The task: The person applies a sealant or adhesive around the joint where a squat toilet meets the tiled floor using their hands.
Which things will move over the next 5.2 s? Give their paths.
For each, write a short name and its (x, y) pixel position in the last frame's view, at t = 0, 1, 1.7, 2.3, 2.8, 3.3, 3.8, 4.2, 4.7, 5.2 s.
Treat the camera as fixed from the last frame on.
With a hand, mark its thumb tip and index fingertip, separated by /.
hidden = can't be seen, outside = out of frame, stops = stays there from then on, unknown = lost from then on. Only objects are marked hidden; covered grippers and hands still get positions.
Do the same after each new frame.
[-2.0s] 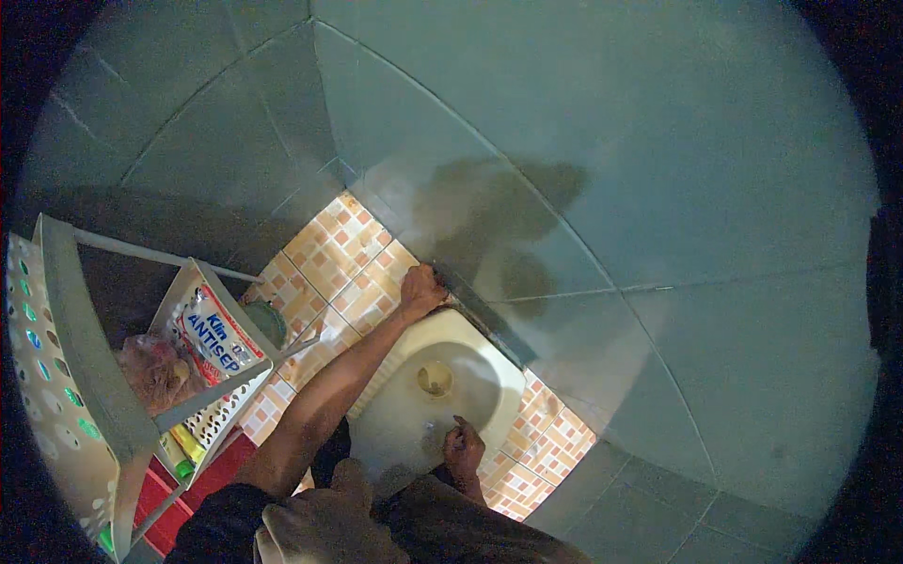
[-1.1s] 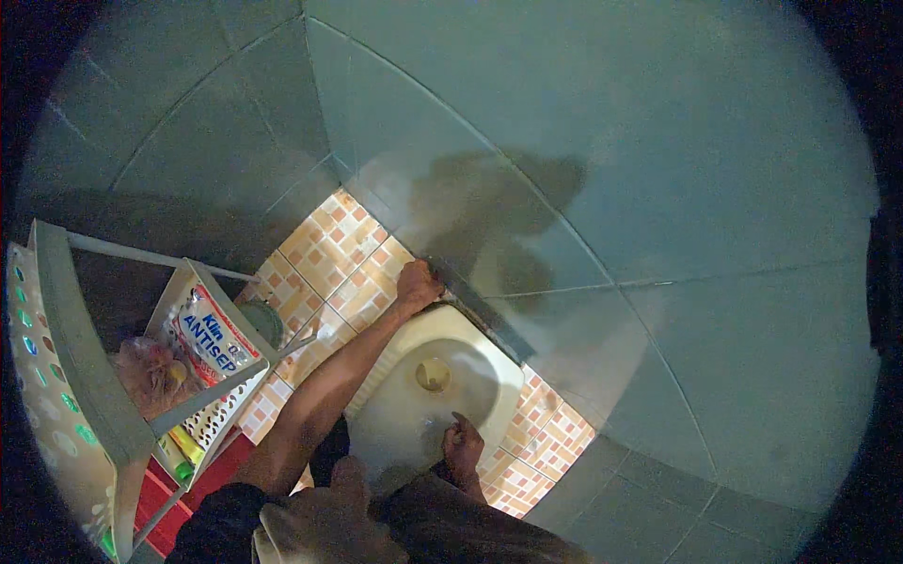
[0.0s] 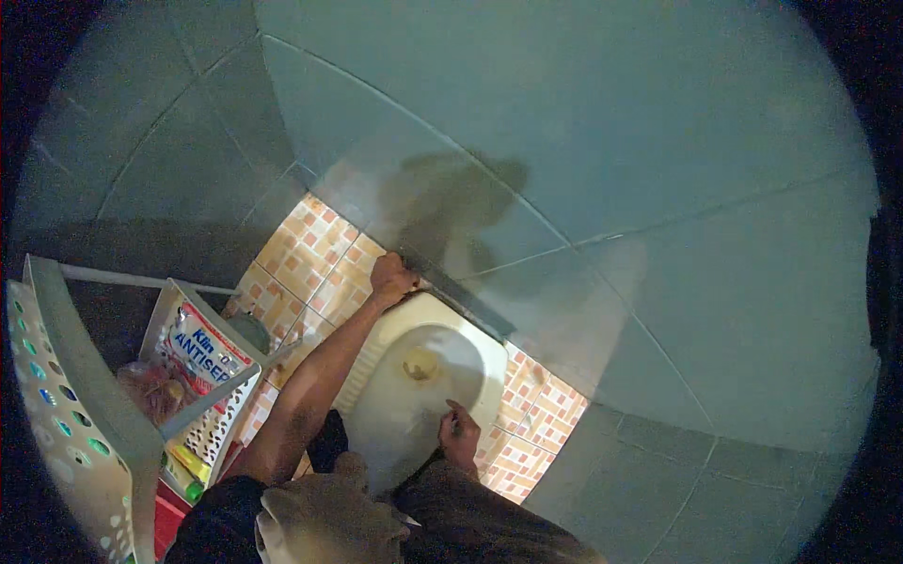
left hand: (416, 281)/(401, 275) (406, 284)/(396, 277) (414, 284)/(411, 279) (401, 290)/(392, 282) (413, 276)/(403, 273) (401, 267)/(390, 267) (413, 278)/(405, 276) (416, 280)/(408, 278) (407, 275)/(396, 274) (417, 279)/(407, 278)
right hand: (448, 418)/(450, 403) (420, 426)/(422, 412) (432, 423)/(432, 408) stops

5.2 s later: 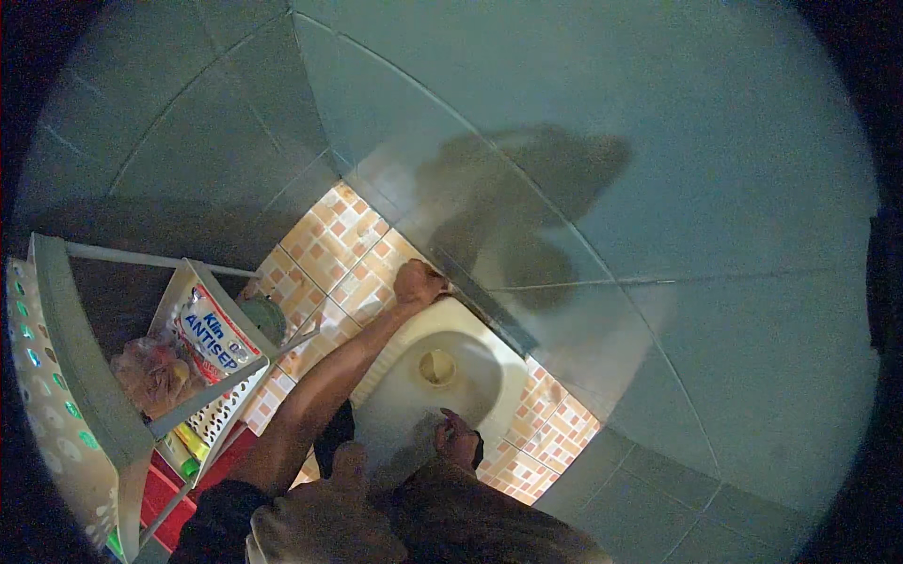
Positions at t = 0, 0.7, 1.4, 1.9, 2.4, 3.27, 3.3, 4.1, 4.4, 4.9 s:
left hand: (446, 282)/(436, 279) (449, 287)/(436, 283) (440, 285)/(431, 281) (448, 293)/(453, 287) (441, 296)/(449, 294) (442, 285)/(445, 286) stops

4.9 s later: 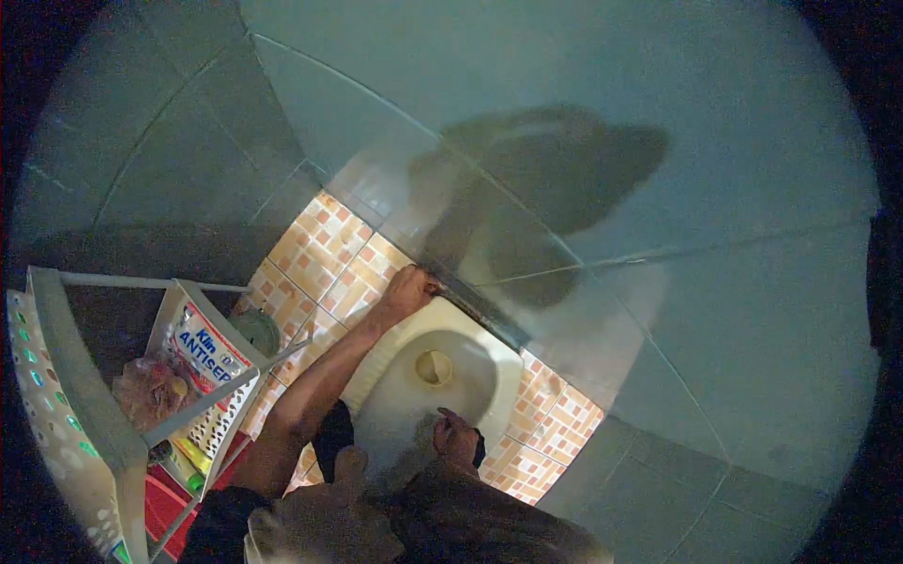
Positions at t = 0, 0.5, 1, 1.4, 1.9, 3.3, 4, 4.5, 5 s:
small dark scouring pad: (430, 283) (434, 281) (414, 272) (443, 366) (469, 390) (503, 338) (508, 348) (496, 338) (498, 331)
left hand: (432, 290)/(433, 285) (435, 289)/(436, 285) (431, 291)/(424, 282) (449, 350)/(454, 341) (456, 392)/(467, 369) (371, 413)/(361, 409) (329, 381)/(330, 381) (340, 395)/(337, 393) (349, 395)/(346, 393)
right hand: (440, 423)/(443, 408) (443, 426)/(445, 410) (443, 425)/(444, 412) (459, 378)/(449, 370) (480, 385)/(475, 375) (492, 348)/(489, 334) (502, 364)/(500, 359) (464, 339)/(465, 337) (480, 340)/(479, 322)

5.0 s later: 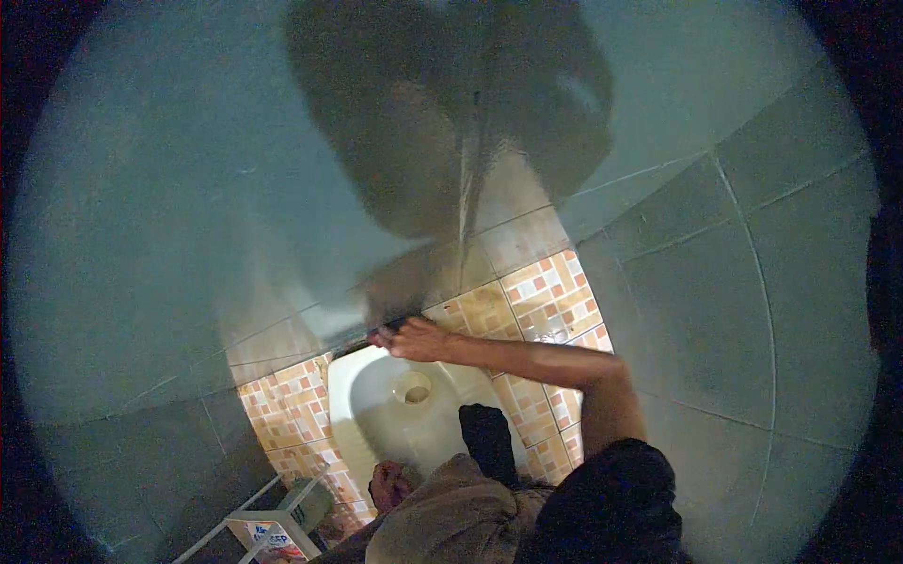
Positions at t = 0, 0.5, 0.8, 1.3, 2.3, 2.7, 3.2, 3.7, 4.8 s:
small dark scouring pad: (399, 324) (428, 315) (399, 329) (421, 317) (438, 315) (401, 331) (440, 340) (466, 330) (412, 321)
right hand: (396, 346)/(379, 338) (432, 340)/(430, 339) (395, 353)/(384, 347) (425, 343)/(421, 343) (447, 331)/(431, 322) (399, 352)/(376, 344) (432, 345)/(419, 328) (463, 328)/(460, 315) (411, 342)/(401, 330)

